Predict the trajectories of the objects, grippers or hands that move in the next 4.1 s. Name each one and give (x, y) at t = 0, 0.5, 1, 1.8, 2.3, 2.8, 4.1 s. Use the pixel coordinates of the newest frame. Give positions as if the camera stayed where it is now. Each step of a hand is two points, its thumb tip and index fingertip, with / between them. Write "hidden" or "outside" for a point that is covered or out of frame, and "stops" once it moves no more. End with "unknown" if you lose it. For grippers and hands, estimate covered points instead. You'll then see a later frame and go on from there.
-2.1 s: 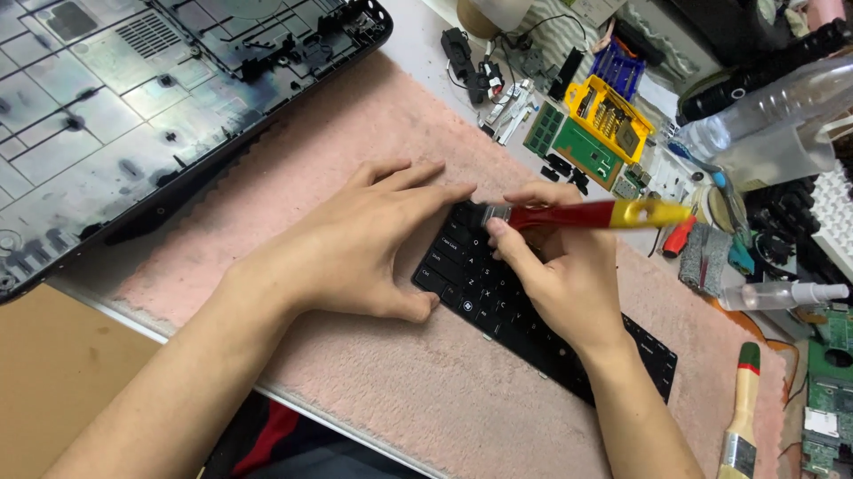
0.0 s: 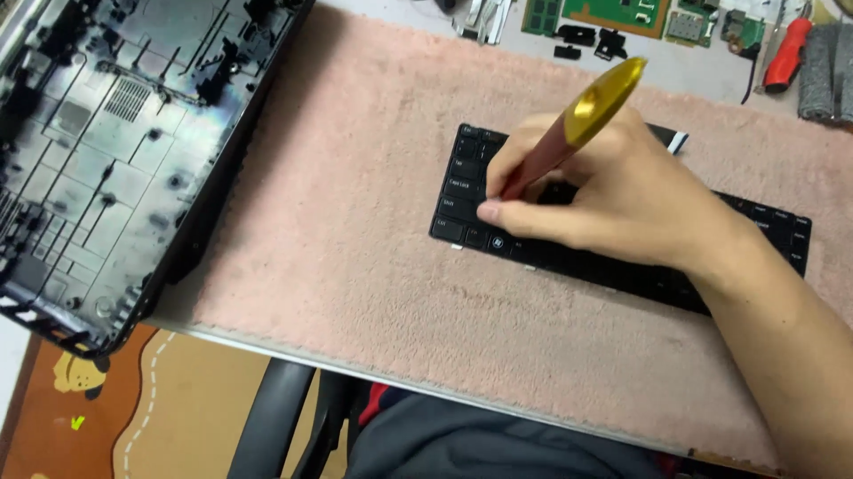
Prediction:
small brush with red and gold handle: (560, 137) (550, 151) (523, 190) (540, 145) (514, 80) (507, 98) (536, 64)
right hand: (481, 215)/(486, 200) (476, 226)/(478, 223) (462, 241)/(465, 241) (484, 187)/(482, 195) (461, 122)/(475, 130) (446, 138)/(460, 146) (468, 115)/(479, 122)

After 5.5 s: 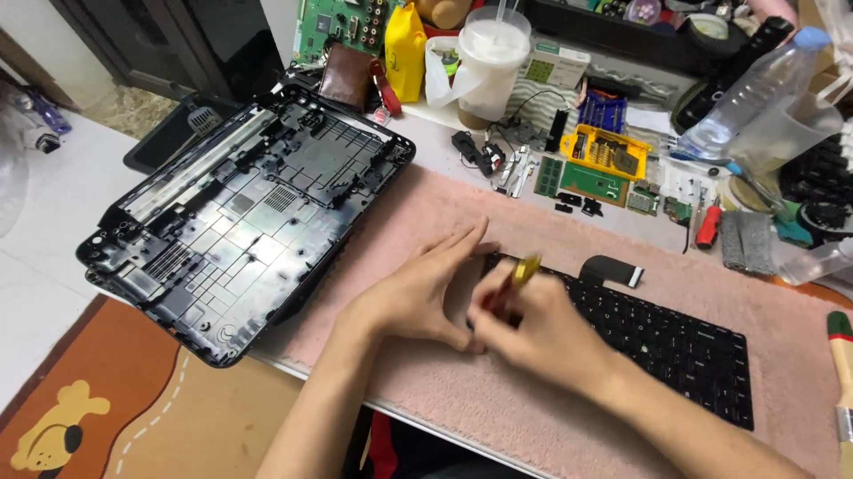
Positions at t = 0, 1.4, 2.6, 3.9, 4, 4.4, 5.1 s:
small brush with red and gold handle: (510, 287) (529, 296) (534, 309) (604, 331) (621, 337) (688, 348) outside
left hand: (472, 356)/(478, 221) (458, 337)/(485, 223) (462, 339)/(476, 221) (465, 338)/(479, 220) (464, 339)/(481, 218) (459, 335)/(488, 219) (463, 341)/(487, 212)
right hand: (467, 317)/(467, 318) (483, 309)/(477, 317) (515, 336)/(515, 347) (541, 341)/(542, 352) (575, 357)/(582, 373) (635, 372)/(639, 392) (787, 406)/(771, 418)

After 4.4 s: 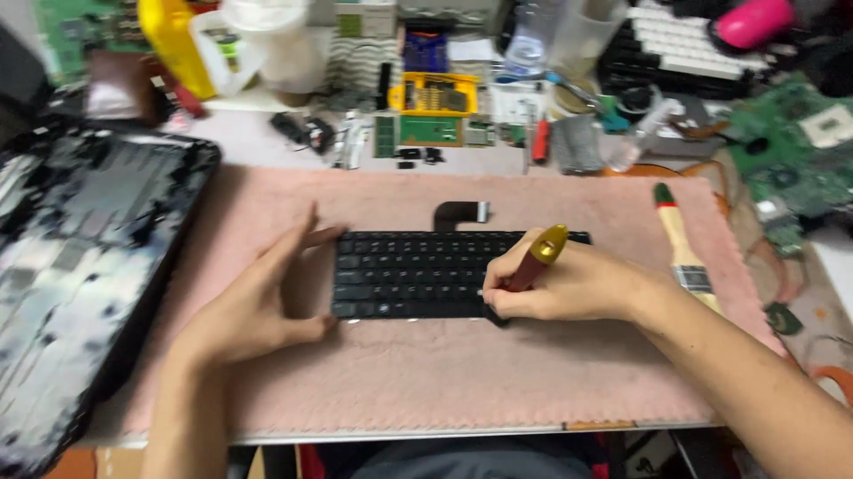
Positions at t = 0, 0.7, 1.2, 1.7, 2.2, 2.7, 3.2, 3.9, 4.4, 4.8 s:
small brush with red and gold handle: (530, 266) (699, 279) (560, 284) (684, 277) (365, 248) (478, 251) (379, 248) (542, 254) (427, 256) (462, 251)
left hand: (328, 330)/(312, 203) (336, 335)/(314, 196) (338, 334)/(323, 198) (342, 341)/(323, 214) (345, 346)/(318, 218) (340, 344)/(312, 215) (341, 345)/(316, 221) (340, 341)/(318, 221) (338, 337)/(320, 214) (338, 338)/(324, 215)
right hand: (492, 305)/(503, 322) (625, 285)/(619, 298) (514, 310)/(519, 304) (617, 306)/(614, 289) (332, 290)/(326, 276) (445, 286)/(441, 279) (335, 284)/(331, 271) (494, 284)/(492, 280) (393, 288)/(390, 284) (426, 289)/(423, 284)

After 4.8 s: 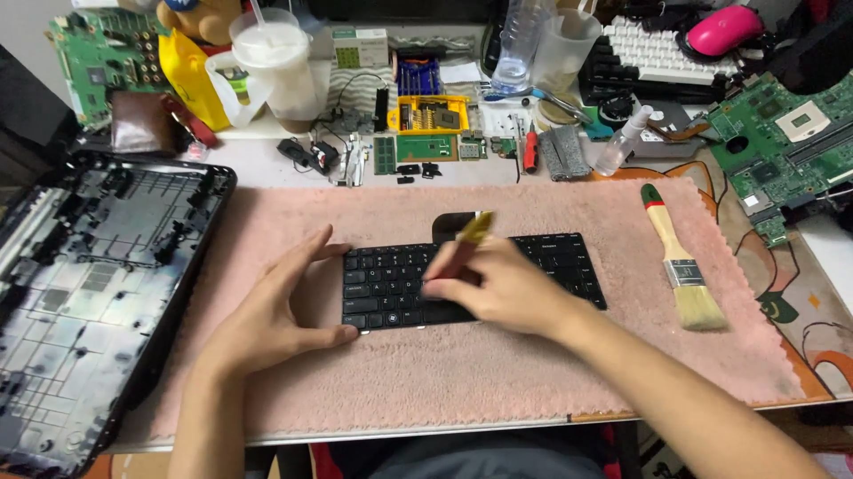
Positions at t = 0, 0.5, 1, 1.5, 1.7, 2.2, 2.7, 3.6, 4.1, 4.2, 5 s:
small brush with red and gold handle: (460, 253) (653, 246) (468, 238) (407, 241) (508, 237) (655, 236) (363, 240) (594, 233) (533, 216) (453, 217) (474, 227)
left hand: (347, 343)/(330, 227) (345, 342)/(324, 233) (347, 346)/(326, 233) (352, 346)/(326, 230) (350, 345)/(325, 231) (347, 344)/(324, 235) (354, 341)/(328, 233) (347, 339)/(326, 232) (362, 345)/(329, 233) (362, 347)/(333, 234) (341, 362)/(312, 233)
right hand: (428, 290)/(425, 286) (604, 276)/(596, 275) (431, 273)/(426, 265) (376, 278)/(375, 276) (471, 269)/(464, 262) (617, 265)/(607, 261) (336, 275)/(332, 270) (550, 263)/(545, 262) (490, 246)/(485, 244) (409, 252)/(411, 250) (450, 262)/(445, 260)

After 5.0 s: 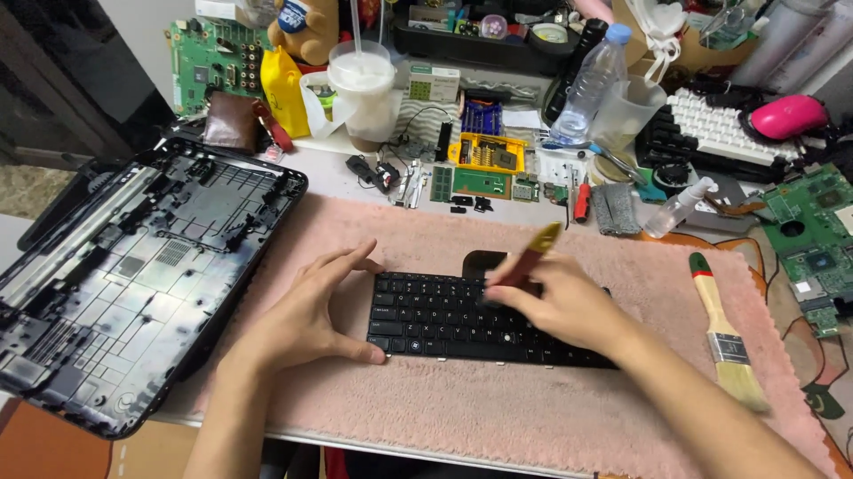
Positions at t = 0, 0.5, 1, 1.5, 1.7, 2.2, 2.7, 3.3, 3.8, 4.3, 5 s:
small brush with red and gold handle: (522, 265) (398, 262) (572, 271) (490, 268) (584, 276) (630, 259) (396, 253) (445, 247) (486, 250) (558, 248) (625, 263)
right hand: (494, 294)/(489, 291) (368, 287)/(369, 288) (537, 298)/(535, 295) (457, 291)/(459, 296) (548, 299)/(538, 303) (576, 282)/(570, 274) (361, 275)/(366, 275) (408, 277)/(411, 273) (453, 280)/(452, 280) (521, 273)/(527, 281) (584, 288)/(575, 291)

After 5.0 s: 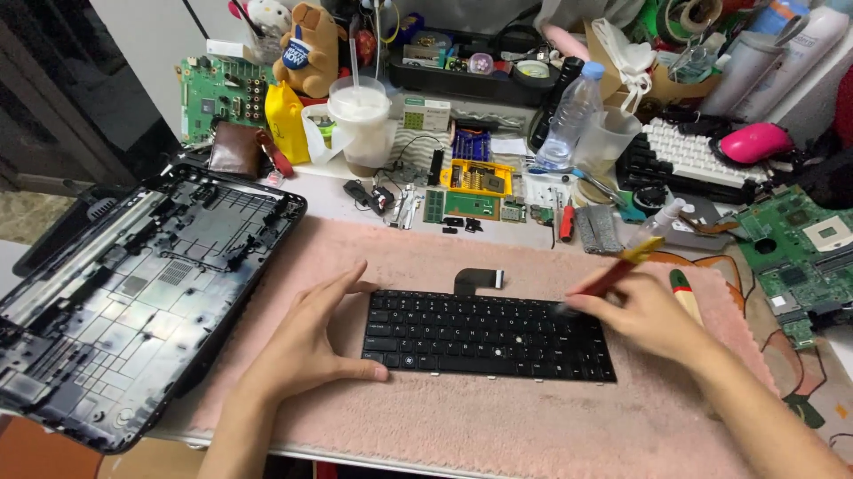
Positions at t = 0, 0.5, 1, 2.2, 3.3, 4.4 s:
small brush with red and gold handle: (609, 275) (531, 258) (404, 256) (565, 257) (584, 268) (626, 284)
right hand: (572, 301)/(564, 304) (492, 282)/(491, 277) (367, 279)/(371, 281) (528, 279)/(523, 280) (547, 288)/(544, 282) (569, 281)/(567, 277)

